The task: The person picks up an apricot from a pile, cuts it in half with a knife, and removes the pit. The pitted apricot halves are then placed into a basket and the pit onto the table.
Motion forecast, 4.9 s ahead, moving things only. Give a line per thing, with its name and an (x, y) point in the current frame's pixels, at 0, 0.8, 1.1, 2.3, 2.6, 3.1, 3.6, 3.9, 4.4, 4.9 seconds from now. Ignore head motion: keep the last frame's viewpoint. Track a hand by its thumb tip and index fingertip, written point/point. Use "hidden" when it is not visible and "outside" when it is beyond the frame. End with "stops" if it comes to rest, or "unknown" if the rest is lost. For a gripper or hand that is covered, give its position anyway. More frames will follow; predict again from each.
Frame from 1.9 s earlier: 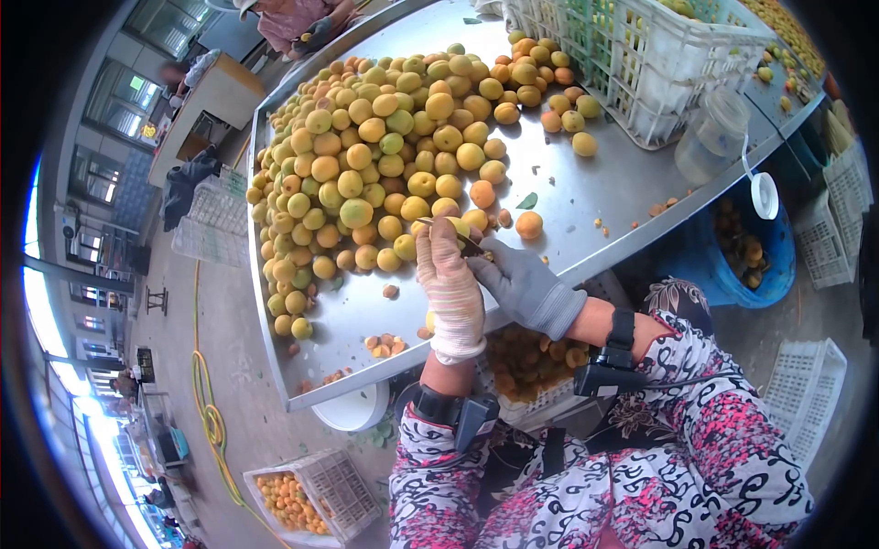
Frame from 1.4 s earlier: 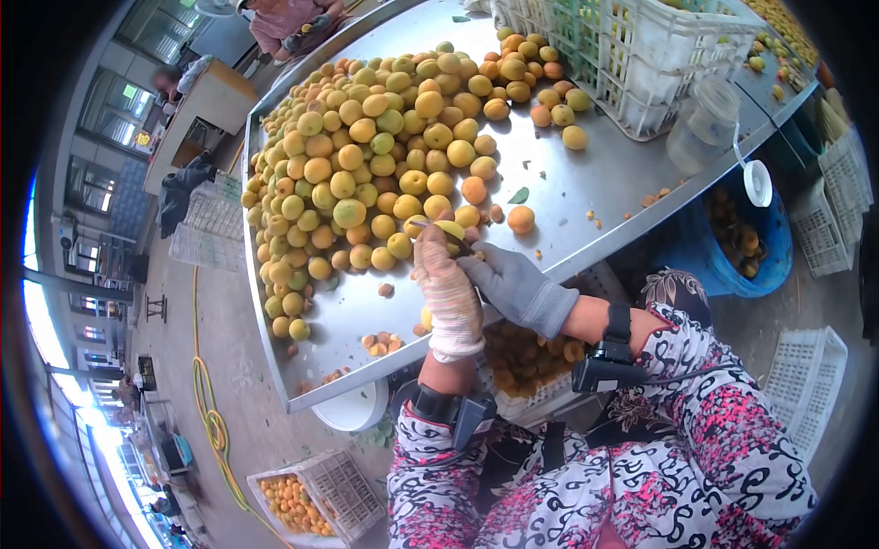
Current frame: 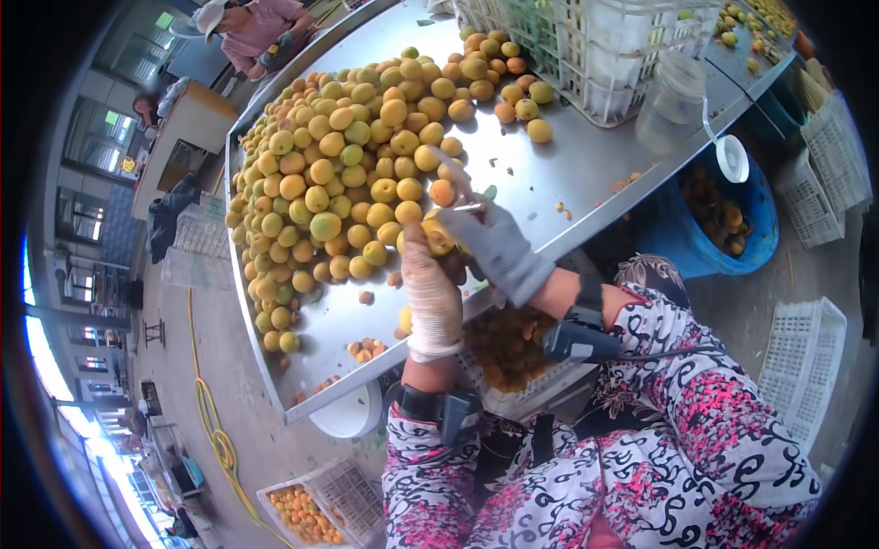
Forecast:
curved knife with red handle: (470, 200) (519, 133) (518, 150) (523, 137) (453, 214) (446, 230) (472, 178) (476, 161) (463, 171) (489, 149)
yellow-green apricot: (437, 236) (472, 254) (479, 253) (470, 260) (430, 242) (428, 242) (415, 263) hidden hidden hidden
left hand: (402, 229)/(438, 218) (452, 233)/(481, 229) (460, 227)/(487, 232) (448, 230)/(477, 233) (404, 228)/(429, 210) (430, 235)/(440, 220) (396, 245)/(419, 232) (489, 311)/(502, 293) (499, 369)/(486, 344) (583, 468)/(596, 438)
right hand: (439, 212)/(442, 216) (479, 135)/(488, 160) (467, 147)/(468, 159) (498, 114)/(516, 164) (428, 224)/(439, 224) (430, 250)/(433, 233) (447, 194)/(462, 188) (460, 168)/(462, 181) (448, 179)/(457, 197) (471, 155)/(476, 173)

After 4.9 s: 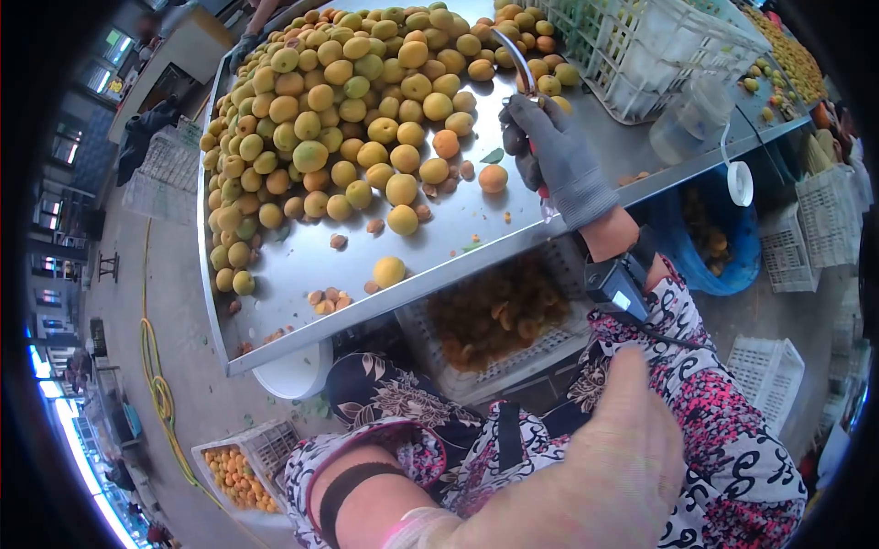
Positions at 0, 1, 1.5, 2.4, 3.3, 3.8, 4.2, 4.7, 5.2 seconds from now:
curved knife with red handle: (532, 99) (539, 100) (481, 140) (447, 185) (450, 177) (452, 176) (446, 184) (450, 185) (441, 188)
orange apricot: (493, 178) (481, 161) (410, 177) (384, 162) (407, 140) (405, 148) (410, 146) (415, 153) (410, 153)
left hand: (616, 451)/(635, 417) (494, 176)/(484, 127) (395, 151)/(422, 146) (395, 155)/(394, 136) (401, 134)/(421, 132) (408, 145)/(419, 139) (393, 134)/(441, 132) (386, 139)/(425, 143) (381, 147)/(415, 139)
right hand: (513, 99)/(508, 122) (527, 101)/(518, 129) (472, 146)/(466, 164) (436, 196)/(446, 202) (436, 191)/(441, 184) (439, 189)/(449, 185) (434, 196)/(441, 183) (437, 196)/(453, 189) (431, 203)/(434, 196)

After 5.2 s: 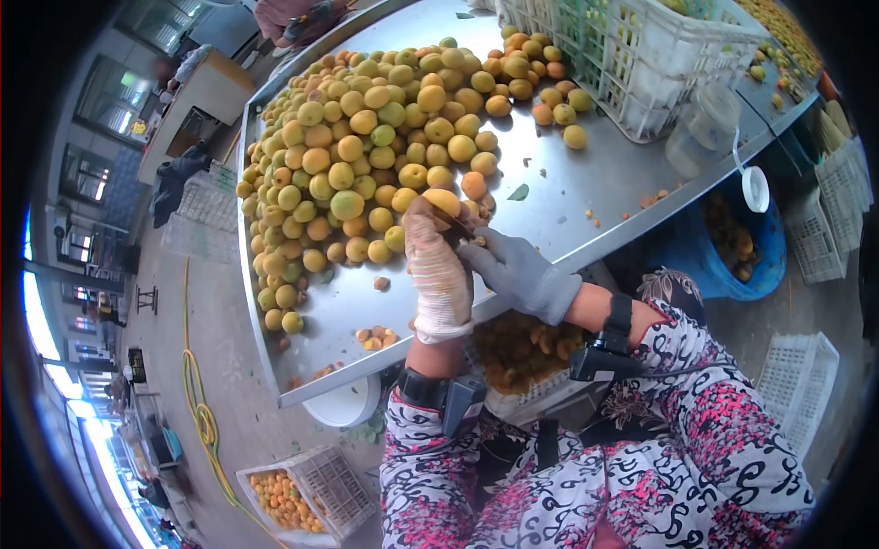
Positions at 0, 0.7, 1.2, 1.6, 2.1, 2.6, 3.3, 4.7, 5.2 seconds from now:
curved knife with red handle: (471, 236) (516, 188) (506, 193) (497, 200) (588, 126) (549, 175) (592, 129) (515, 170) (495, 194)
orange apricot: (439, 207) (484, 226) (478, 230) (474, 241) (517, 253) (526, 265) (529, 254) hidden hidden
yellow apricot: hidden hidden hidden hidden (451, 303) (451, 303) (451, 303) hidden (439, 265)
left hand: (413, 206)/(443, 193) (445, 223)/(478, 211) (471, 237)/(484, 217) (463, 221)/(485, 208) (513, 227)/(528, 224) (534, 249)/(546, 237) (526, 226)/(545, 239) (483, 289)/(472, 258) (451, 280)/(435, 247)
right hand: (463, 253)/(466, 243) (507, 197)/(492, 208) (491, 214)/(484, 219) (478, 229)/(477, 223) (557, 125)/(537, 135) (503, 177)/(494, 180) (564, 115)/(578, 163) (493, 189)/(504, 189) (482, 208)/(486, 215)

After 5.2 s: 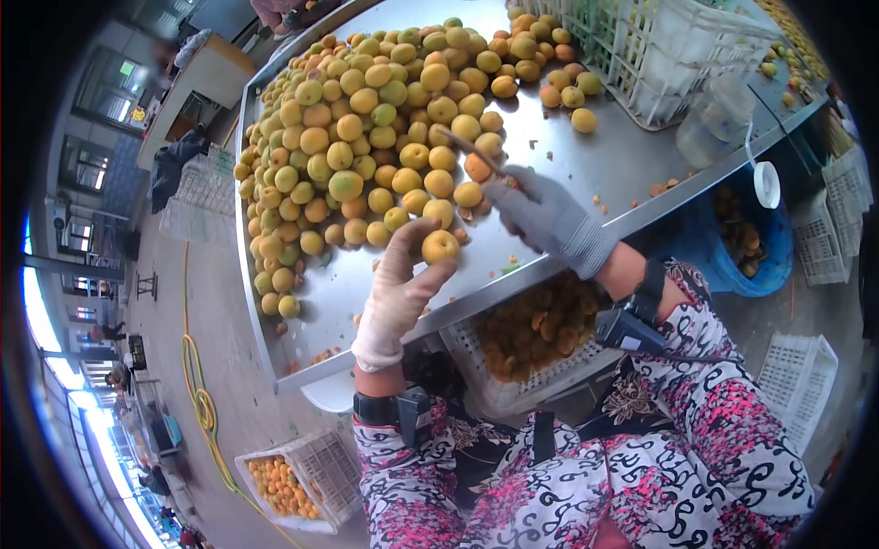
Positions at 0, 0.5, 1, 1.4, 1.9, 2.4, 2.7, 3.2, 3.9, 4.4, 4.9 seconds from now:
curved knife with red handle: (500, 174) (504, 178) (490, 206) (487, 208) (500, 192) (489, 223) (476, 226) (486, 210) (488, 209) (477, 220) (474, 217)
yellow apricot: (439, 248) (464, 217) (466, 239) (463, 234) (424, 203) (425, 206) (430, 204) (440, 183) (441, 191) (434, 196) (443, 193)
left hand: (451, 264)/(435, 229) (481, 234)/(468, 187) (481, 252)/(475, 214) (487, 243)/(480, 222) (445, 213)/(417, 173) (438, 210)/(425, 175) (421, 199)/(441, 177) (430, 188)/(439, 162) (450, 191)/(448, 168) (409, 183)/(429, 169) (419, 180)/(445, 171)
right hand: (487, 189)/(490, 197) (494, 194)/(490, 209) (482, 218)/(491, 223) (479, 221)/(489, 218) (491, 208)/(504, 197) (475, 237)/(482, 228) (463, 239)/(473, 228) (472, 224)/(479, 209) (471, 227)/(478, 215) (463, 233)/(472, 218) (463, 233)/(468, 217)

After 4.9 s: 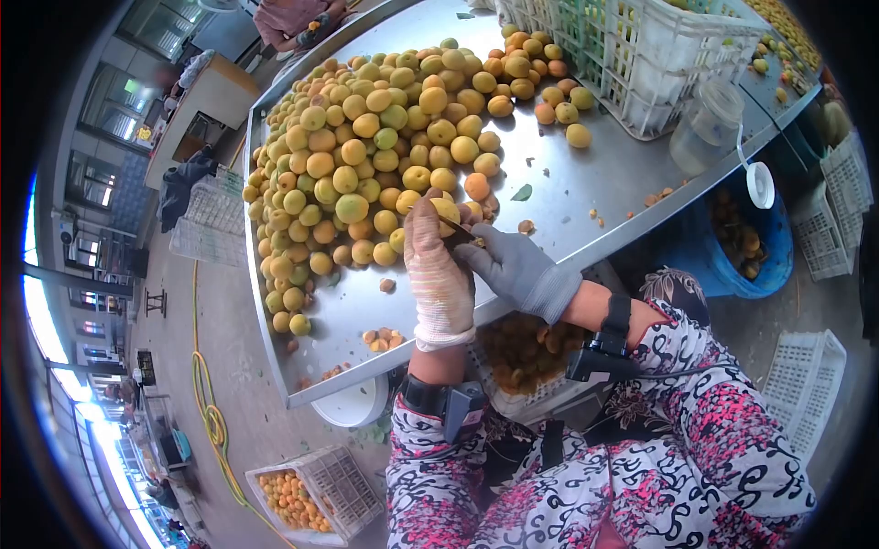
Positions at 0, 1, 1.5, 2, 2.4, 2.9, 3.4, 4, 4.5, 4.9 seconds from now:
curved knife with red handle: (472, 237) (509, 192) (493, 208) (512, 176) (510, 180) (555, 138) (581, 140) (576, 130) (481, 244) (484, 246)
yellow apricot: (441, 217) (483, 229) (478, 226) (475, 255) (500, 219) (487, 256) (527, 257) (514, 256) (477, 263) hidden
left hand: (419, 205)/(443, 195) (506, 238)/(474, 201) (462, 219)/(484, 203) (437, 231)/(482, 230) (475, 255)/(492, 247) (476, 234)/(497, 229) (509, 220)/(530, 230) (503, 222)/(529, 232) (462, 219)/(491, 215) (456, 221)/(485, 215)
right hand: (462, 252)/(467, 237) (483, 204)/(478, 205) (481, 221)/(488, 207) (511, 169)/(502, 211) (492, 184)/(496, 212) (528, 136)/(528, 168) (540, 126)/(551, 153) (554, 116)/(553, 160) (479, 259)/(487, 235) (474, 266)/(482, 239)

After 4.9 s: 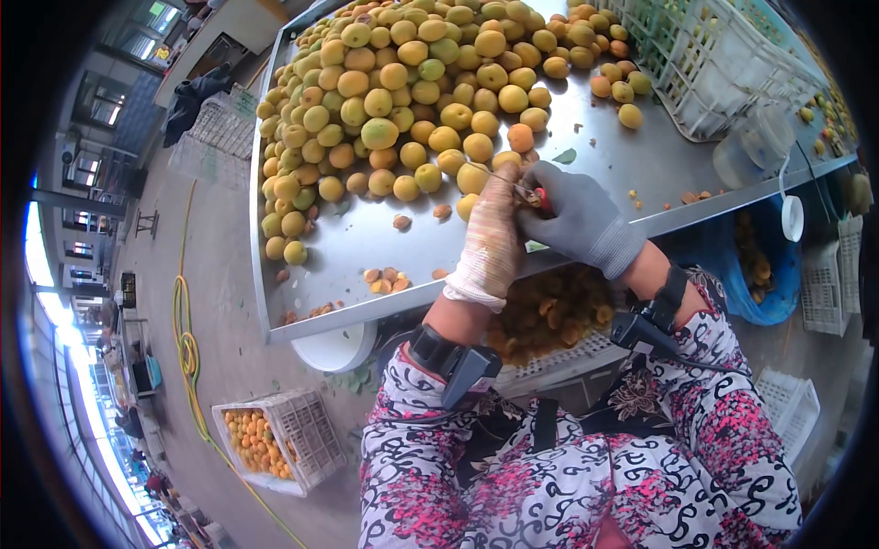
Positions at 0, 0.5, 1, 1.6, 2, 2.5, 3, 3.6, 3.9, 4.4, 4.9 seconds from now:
curved knife with red handle: (533, 196) (577, 139) (565, 138) (551, 146) (586, 133) (555, 187) (560, 191) (536, 170) (542, 157) (544, 154) (540, 160)
yellow-orange apricot: (382, 183) (382, 183) (401, 177) (437, 166) (548, 158) (494, 158) (486, 159) (504, 129) (501, 123) (504, 121) (510, 117)
left hand: (507, 163)/(535, 166) (524, 185)/(538, 187) (423, 194)/(414, 159) (448, 169)/(439, 150) (559, 179)/(538, 126) (508, 171)/(500, 129) (510, 179)/(490, 120) (512, 124)/(510, 110) (515, 125)/(496, 100) (519, 128)/(505, 101) (522, 118)/(503, 97)
right hand: (519, 215)/(532, 188) (551, 161)/(566, 144) (544, 147)/(551, 163) (536, 159)/(534, 172) (568, 135)/(554, 152) (547, 202)/(548, 195) (543, 205)/(544, 199) (524, 175)/(517, 177) (533, 163)/(525, 166) (534, 157)/(527, 169) (527, 165)/(530, 168)

